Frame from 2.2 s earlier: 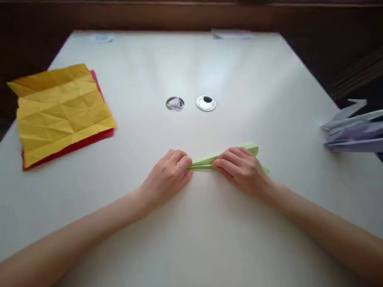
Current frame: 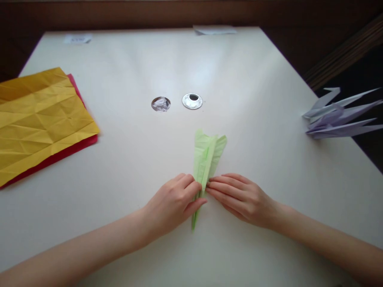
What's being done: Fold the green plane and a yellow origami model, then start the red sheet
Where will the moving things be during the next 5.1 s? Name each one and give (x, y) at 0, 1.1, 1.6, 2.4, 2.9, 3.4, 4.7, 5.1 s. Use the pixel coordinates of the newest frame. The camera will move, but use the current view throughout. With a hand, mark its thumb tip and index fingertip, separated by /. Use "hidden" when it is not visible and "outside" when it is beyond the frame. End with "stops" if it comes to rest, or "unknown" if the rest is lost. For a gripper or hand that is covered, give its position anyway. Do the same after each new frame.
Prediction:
left hand: (203, 198)/(198, 197) (185, 229)/(197, 210) (181, 238)/(201, 219) (183, 212)/(195, 198) (183, 201)/(197, 187) (182, 202)/(196, 186) (180, 230)/(193, 216) (174, 240)/(196, 228)
right hand: (218, 199)/(207, 193) (224, 217)/(204, 207) (228, 223)/(204, 220) (216, 212)/(200, 199) (219, 201)/(203, 184) (216, 195)/(203, 184) (221, 223)/(199, 215) (225, 233)/(198, 225)

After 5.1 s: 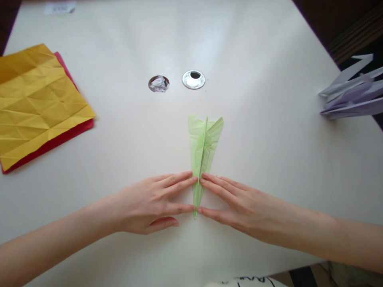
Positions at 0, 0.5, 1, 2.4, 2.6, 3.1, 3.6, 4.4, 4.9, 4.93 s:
green paper plane: (202, 155) (202, 156) (202, 156) (202, 156) (202, 156) (202, 156) (202, 159) (202, 173) stops
left hand: (176, 219)/(197, 208) (176, 224)/(201, 215) (177, 220)/(198, 210) (184, 193)/(200, 181) (185, 191)/(201, 176) (186, 184)/(200, 171) (184, 185)/(201, 175) (187, 186)/(200, 180) (190, 194)/(202, 178) (190, 196)/(202, 178)
right hand: (226, 213)/(199, 206) (229, 218)/(201, 213) (221, 219)/(201, 207) (220, 201)/(203, 178) (220, 199)/(203, 176) (220, 193)/(203, 169) (225, 191)/(204, 173) (226, 193)/(205, 177) (223, 204)/(205, 176) (223, 205)/(205, 176)

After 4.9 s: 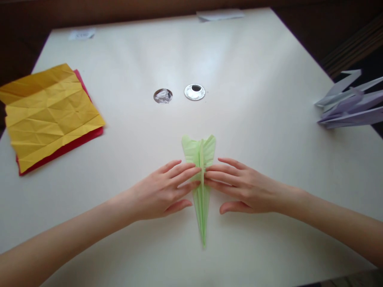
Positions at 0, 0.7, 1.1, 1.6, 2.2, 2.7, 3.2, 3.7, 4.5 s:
green paper plane: (202, 179) (199, 178) (202, 186) (204, 196) (203, 198) (206, 201) (228, 236) (231, 235) (223, 227)
left hand: (189, 201)/(201, 184) (200, 231)/(202, 202) (198, 250)/(205, 220) (198, 270)/(208, 242) (192, 286)/(212, 264) outside/(208, 265) (208, 269)/(197, 242) (209, 253)/(200, 233) (185, 230)/(186, 230)
right hand: (222, 212)/(204, 183) (218, 225)/(206, 200) (224, 237)/(211, 216) (231, 261)/(213, 237) (242, 279)/(217, 264) outside/(214, 267) (243, 268)/(229, 260) (222, 243)/(218, 237) (216, 226)/(211, 226)

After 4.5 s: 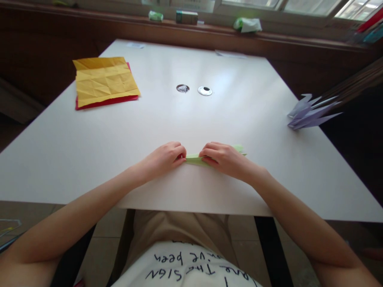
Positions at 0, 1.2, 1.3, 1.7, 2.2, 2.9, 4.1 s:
green paper plane: (209, 159) (216, 158) (217, 159) (242, 152) (225, 126) (237, 112) (235, 124)
left hand: (184, 158)/(184, 161) (179, 156)/(178, 159) (184, 157)/(181, 155) (198, 156)/(192, 162) (204, 154)/(202, 160) (233, 149)/(229, 121) (220, 160)/(232, 156)
right hand: (205, 156)/(201, 161) (222, 154)/(222, 159) (221, 155)/(221, 159) (249, 119)/(228, 132) (211, 145)/(205, 143) (217, 133)/(217, 129) (231, 131)/(225, 132)

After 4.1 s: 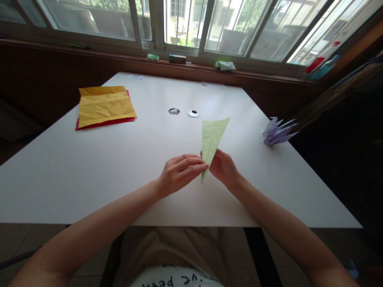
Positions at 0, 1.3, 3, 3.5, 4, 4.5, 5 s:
green paper plane: (211, 142) (237, 151) (246, 156) (248, 166) (241, 153) (219, 143) (207, 142)
left hand: (202, 171)/(210, 167) (196, 154)/(194, 151) (194, 162)/(204, 143) (196, 163)/(212, 151) (189, 159)/(204, 147) (202, 165)/(207, 160) (204, 162)/(212, 162)
right hand: (210, 147)/(206, 148) (200, 156)/(203, 150) (196, 159)/(200, 153) (200, 164)/(202, 151) unknown

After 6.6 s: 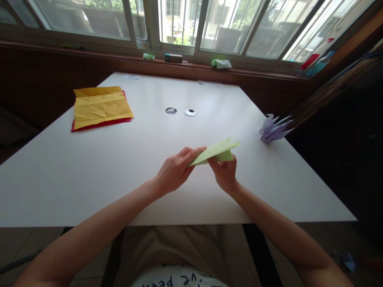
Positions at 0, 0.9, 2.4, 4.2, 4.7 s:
green paper plane: (215, 151) (206, 151) (276, 141) stops
creased yellow paper sheet: (101, 107) (101, 107) (101, 107) (91, 106) (183, 127)
left hand: (196, 163)/(206, 148) (189, 157)/(197, 141) (150, 126)/(152, 119) (107, 113)/(108, 110) (173, 142)/(175, 141)
right hand: (206, 154)/(208, 162) (210, 155)/(210, 149) (194, 138)/(191, 132) unknown

